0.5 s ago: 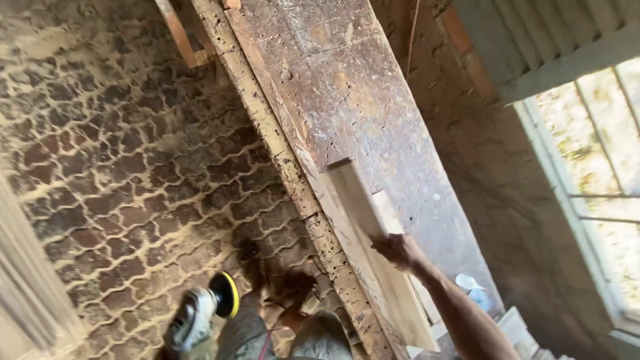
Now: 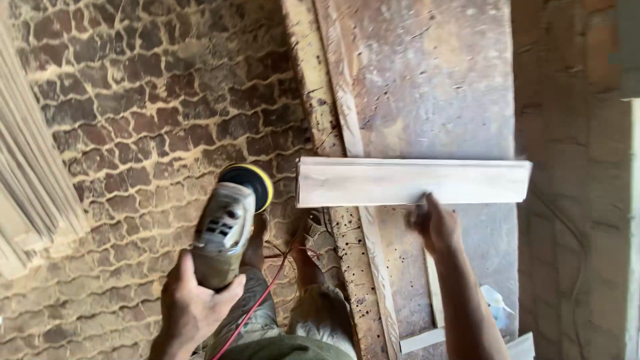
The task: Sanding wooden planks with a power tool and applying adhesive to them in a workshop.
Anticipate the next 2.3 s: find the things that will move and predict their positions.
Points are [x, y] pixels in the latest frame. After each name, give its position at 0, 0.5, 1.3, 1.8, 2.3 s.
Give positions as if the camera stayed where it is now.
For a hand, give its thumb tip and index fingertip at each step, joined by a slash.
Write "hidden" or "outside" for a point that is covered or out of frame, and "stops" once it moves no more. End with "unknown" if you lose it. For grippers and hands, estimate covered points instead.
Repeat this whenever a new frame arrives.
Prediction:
electric disc sander: [227, 222] [258, 200] [262, 194] stops
left hand: [238, 279]/[207, 264] [259, 251]/[237, 236] [262, 243]/[241, 227] [263, 247]/[244, 231] [262, 240]/[243, 223]
right hand: [433, 197]/[423, 211] [386, 189]/[421, 158] stops

